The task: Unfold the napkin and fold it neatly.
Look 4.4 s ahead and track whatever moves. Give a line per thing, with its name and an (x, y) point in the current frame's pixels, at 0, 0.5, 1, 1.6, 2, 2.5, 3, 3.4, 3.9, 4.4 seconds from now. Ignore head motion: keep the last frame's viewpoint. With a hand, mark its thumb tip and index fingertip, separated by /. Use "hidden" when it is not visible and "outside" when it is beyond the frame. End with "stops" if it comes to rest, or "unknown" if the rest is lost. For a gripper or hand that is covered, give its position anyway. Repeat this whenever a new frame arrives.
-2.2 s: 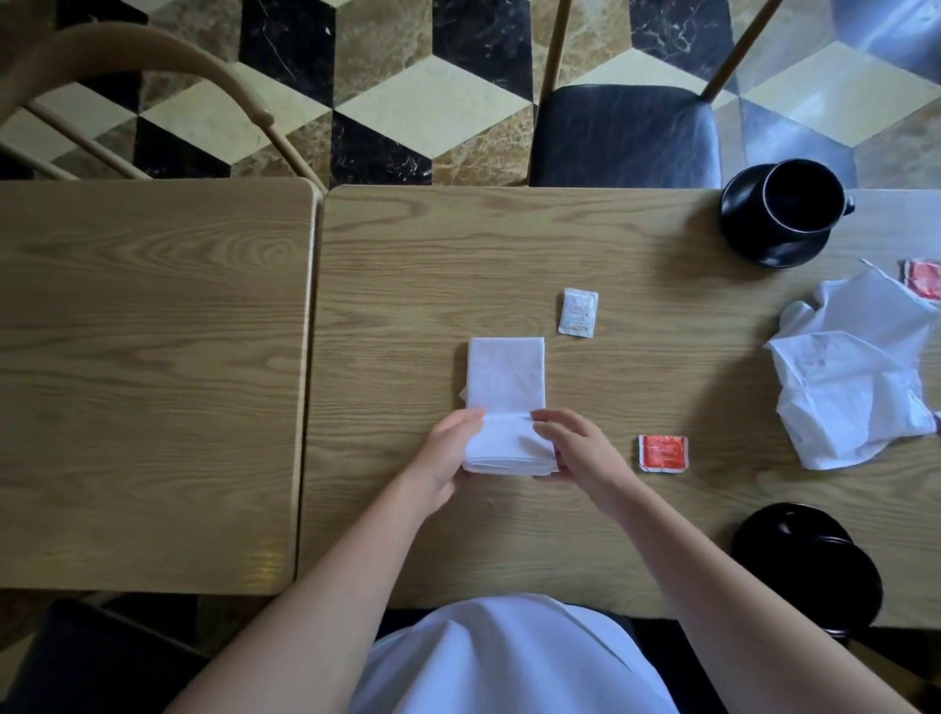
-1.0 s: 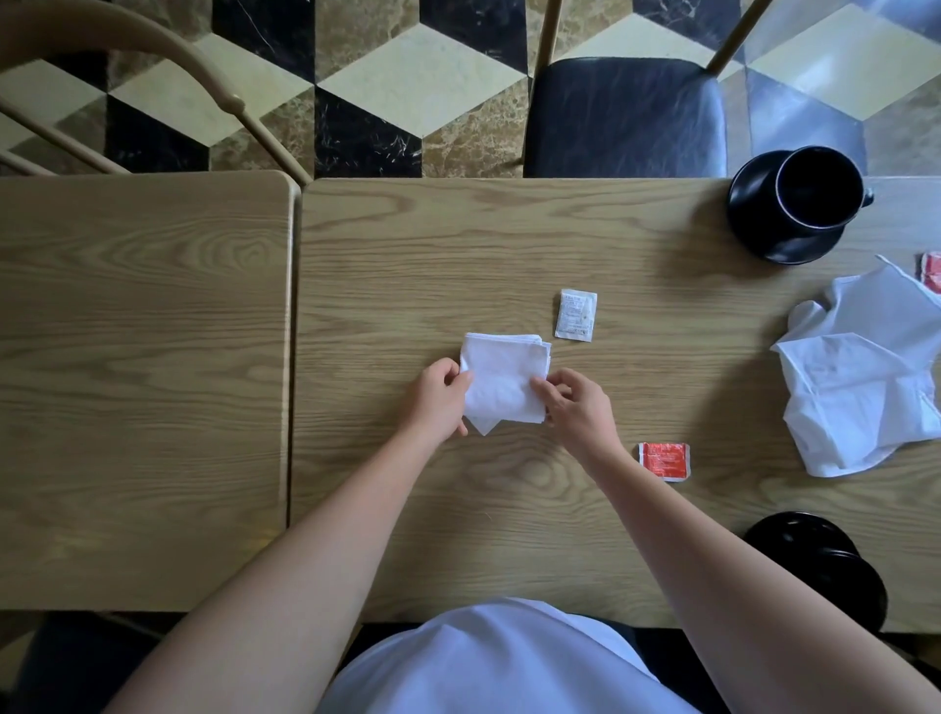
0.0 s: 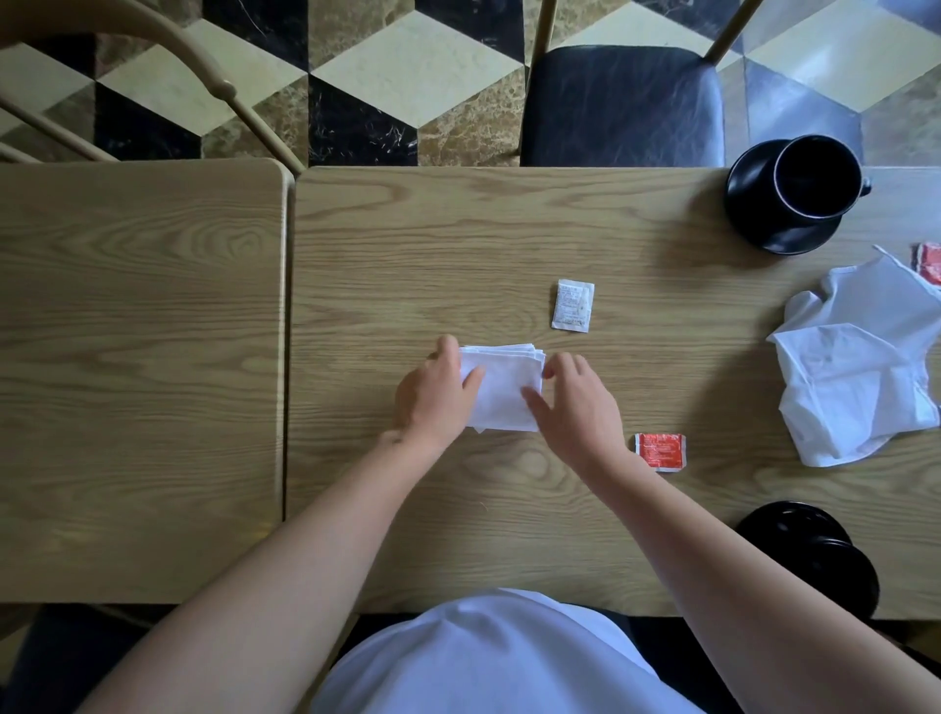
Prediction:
white cloth napkin: (501, 387) (498, 384) (497, 388) (552, 448) (610, 571) (635, 566) stops
white cloth napkin: (856, 361) (856, 361) (856, 361) (856, 361) (856, 361) (856, 361) (856, 361) (836, 368) (812, 375) (828, 395)
left hand: (478, 366)/(452, 369) (472, 423)/(465, 385) (467, 400)/(444, 399) (526, 470)/(521, 442) (578, 568)/(578, 558) (603, 567)/(600, 571) (674, 507)/(651, 494) (809, 407)/(815, 399) (840, 360)/(839, 352) outside/(875, 411)
right hand: (528, 388)/(547, 381) (513, 417)/(523, 401) (524, 399)/(549, 408) (578, 465)/(605, 473) (639, 601)/(643, 597) (679, 578)/(680, 590) (699, 541)/(700, 548) (905, 413)/(916, 393) (879, 396)/(863, 401) (914, 389)/(901, 385)

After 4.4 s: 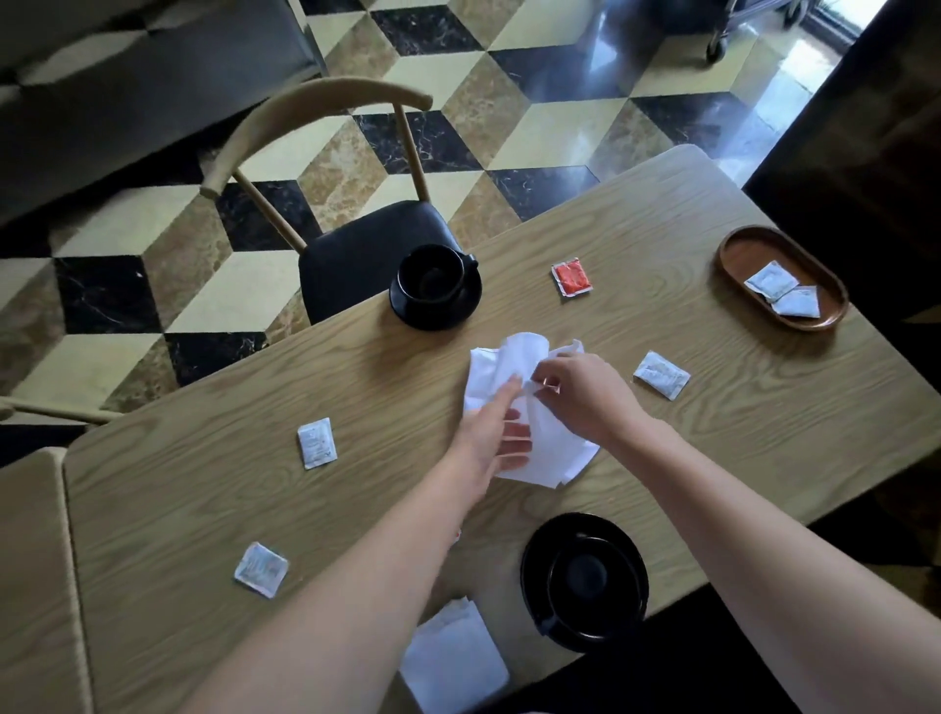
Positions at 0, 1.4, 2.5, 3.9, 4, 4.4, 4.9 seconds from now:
white cloth napkin: (529, 412) outside (118, 617) (257, 581) (256, 586) (225, 591) (257, 531)
left hand: (533, 382)/(529, 417) outside outside outside outside outside (63, 573)/(73, 577)
right hand: (542, 387)/(538, 387) outside (252, 467)/(226, 494) (424, 598)/(426, 617) (429, 615)/(431, 635) (379, 569)/(368, 564) (328, 426)/(341, 436)

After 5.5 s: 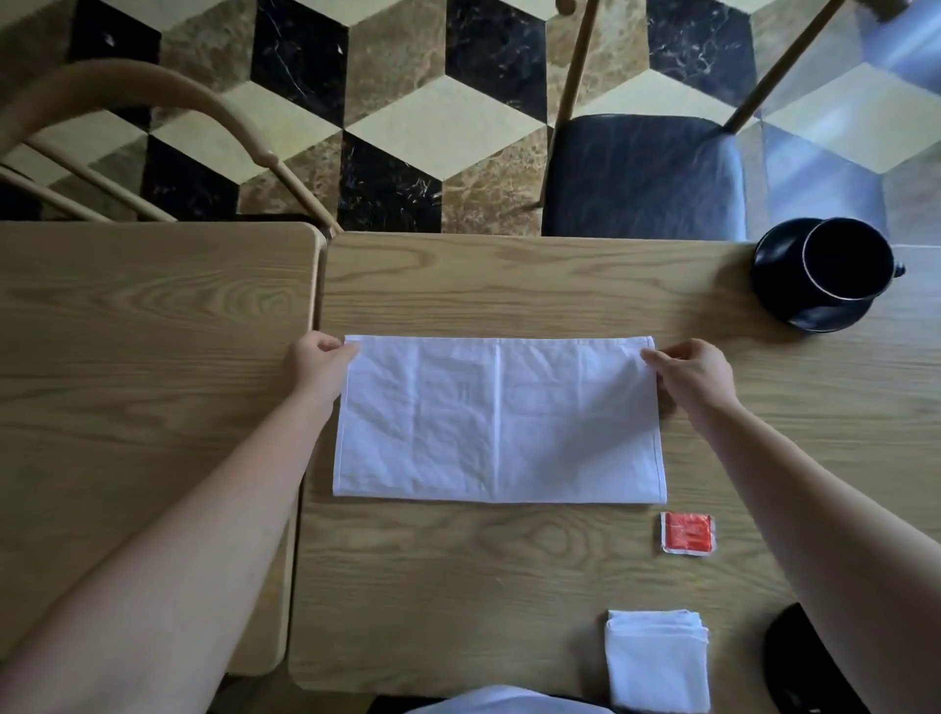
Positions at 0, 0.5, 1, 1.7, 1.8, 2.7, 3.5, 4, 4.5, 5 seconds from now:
white cloth napkin: (498, 420) (498, 420) (496, 425) (496, 424) (495, 424) outside (489, 435) (485, 555) (482, 480) (490, 418)
left hand: (357, 345)/(343, 349) (482, 491)/(476, 499) (359, 479)/(362, 502) (613, 487)/(611, 508) (611, 492)/(605, 504) outside (335, 472)/(349, 495) (406, 690)/(380, 681) (389, 486)/(385, 480) (419, 358)/(409, 368)
right hand: (646, 354)/(662, 378) (506, 504)/(499, 502) (634, 499)/(637, 507) (611, 361)/(618, 350) (613, 363)/(618, 359) (696, 582)/(726, 702) (661, 456)/(663, 490) (568, 660)/(584, 660) (584, 497)/(572, 501) (560, 363)/(572, 381)

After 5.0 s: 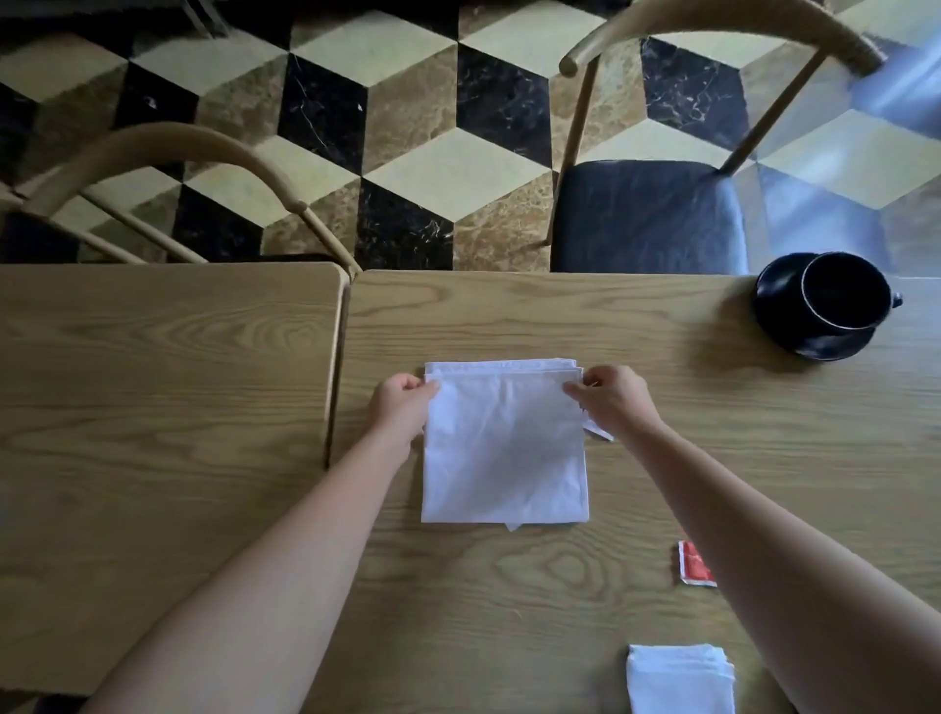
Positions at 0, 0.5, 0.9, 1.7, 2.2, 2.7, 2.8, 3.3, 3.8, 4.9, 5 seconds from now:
white cloth napkin: (504, 442) (503, 436) (503, 438) (504, 442) (504, 513) (505, 551) (506, 539) (503, 516) stops
left hand: (436, 384)/(427, 393) (425, 377)/(407, 371) (486, 536)/(488, 526) (439, 494)/(438, 507) (421, 546)/(422, 553) (421, 589)/(414, 589) (419, 563)/(419, 570) (423, 493)/(422, 500) (498, 568)/(500, 560) (442, 540)/(434, 569) (473, 570)/(476, 594)
right hand: (572, 388)/(583, 405) (569, 377)/(585, 371) (512, 524)/(518, 526) (571, 486)/(589, 512) (577, 544)/(599, 567) (591, 595)/(600, 593) (591, 568)/(589, 563) (577, 486)/(572, 495) (515, 560)/(509, 554) (544, 483)/(546, 466) (537, 493)/(551, 464)

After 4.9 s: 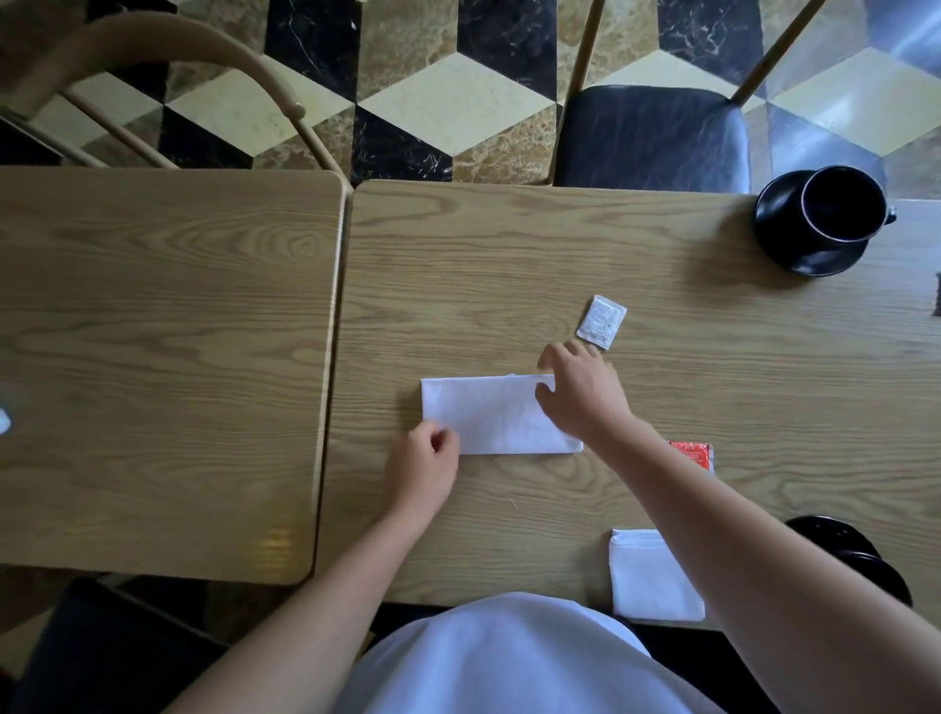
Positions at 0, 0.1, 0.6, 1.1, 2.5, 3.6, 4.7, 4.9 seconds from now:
white cloth napkin: (500, 415) (501, 416) (490, 402) (509, 461) (500, 419) (499, 413) (624, 460) (697, 472)
left hand: (445, 437)/(437, 458) (473, 463)/(476, 482) (494, 422)/(502, 425) (477, 483)/(465, 450) (471, 415)/(455, 433) (488, 424)/(482, 393) (612, 506)/(604, 510) (668, 477)/(676, 469)
right hand: (542, 386)/(544, 371) (535, 397)/(549, 371) (514, 406)/(542, 400) (518, 501)/(522, 500) (532, 422)/(544, 451) (511, 444)/(505, 398) (656, 498)/(676, 505) (731, 535)/(734, 520)

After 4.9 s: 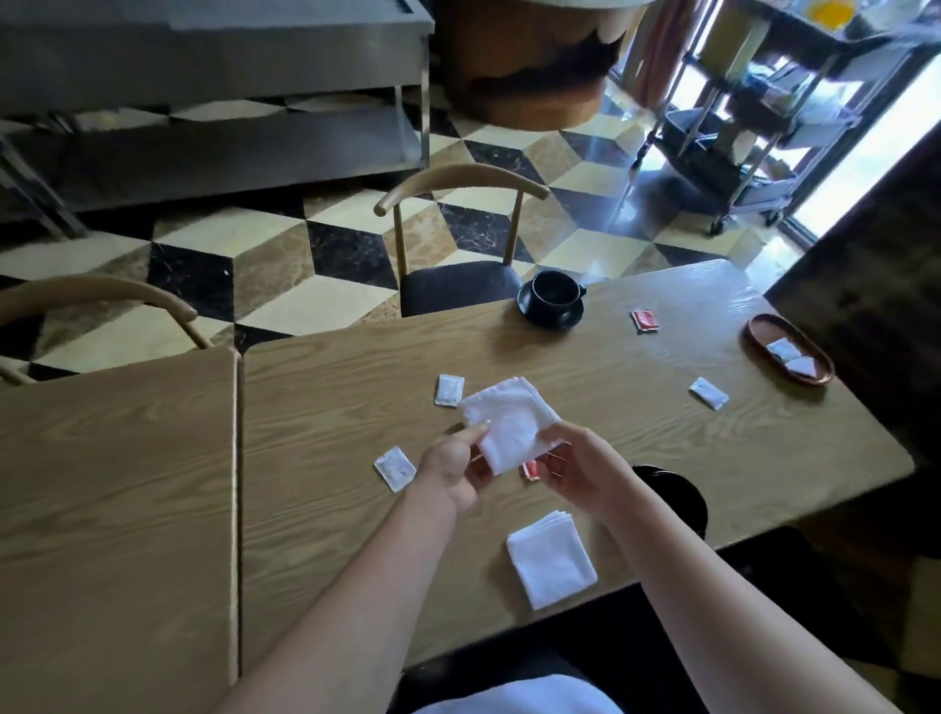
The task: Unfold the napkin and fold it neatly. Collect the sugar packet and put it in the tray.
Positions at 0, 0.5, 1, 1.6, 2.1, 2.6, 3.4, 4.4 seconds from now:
white cloth napkin: (513, 424) (613, 365) (617, 294) (604, 306) (612, 303) stops
white sugar packet: (396, 468) (396, 468) (396, 468) (396, 468) (396, 468) (396, 468) (401, 451) (409, 432)
left hand: (492, 426)/(496, 421) (597, 371)/(604, 368) (621, 312)/(614, 306) (606, 316)/(608, 322) (573, 412)/(578, 413) (412, 475)/(410, 476) (402, 442)/(399, 444) (421, 427)/(412, 418)
right hand: (536, 443)/(536, 435) (633, 367)/(624, 363) (638, 294)/(633, 292) (625, 302)/(633, 302) (586, 391)/(589, 389) (486, 459)/(478, 464) (411, 441)/(422, 445) (440, 396)/(447, 401)

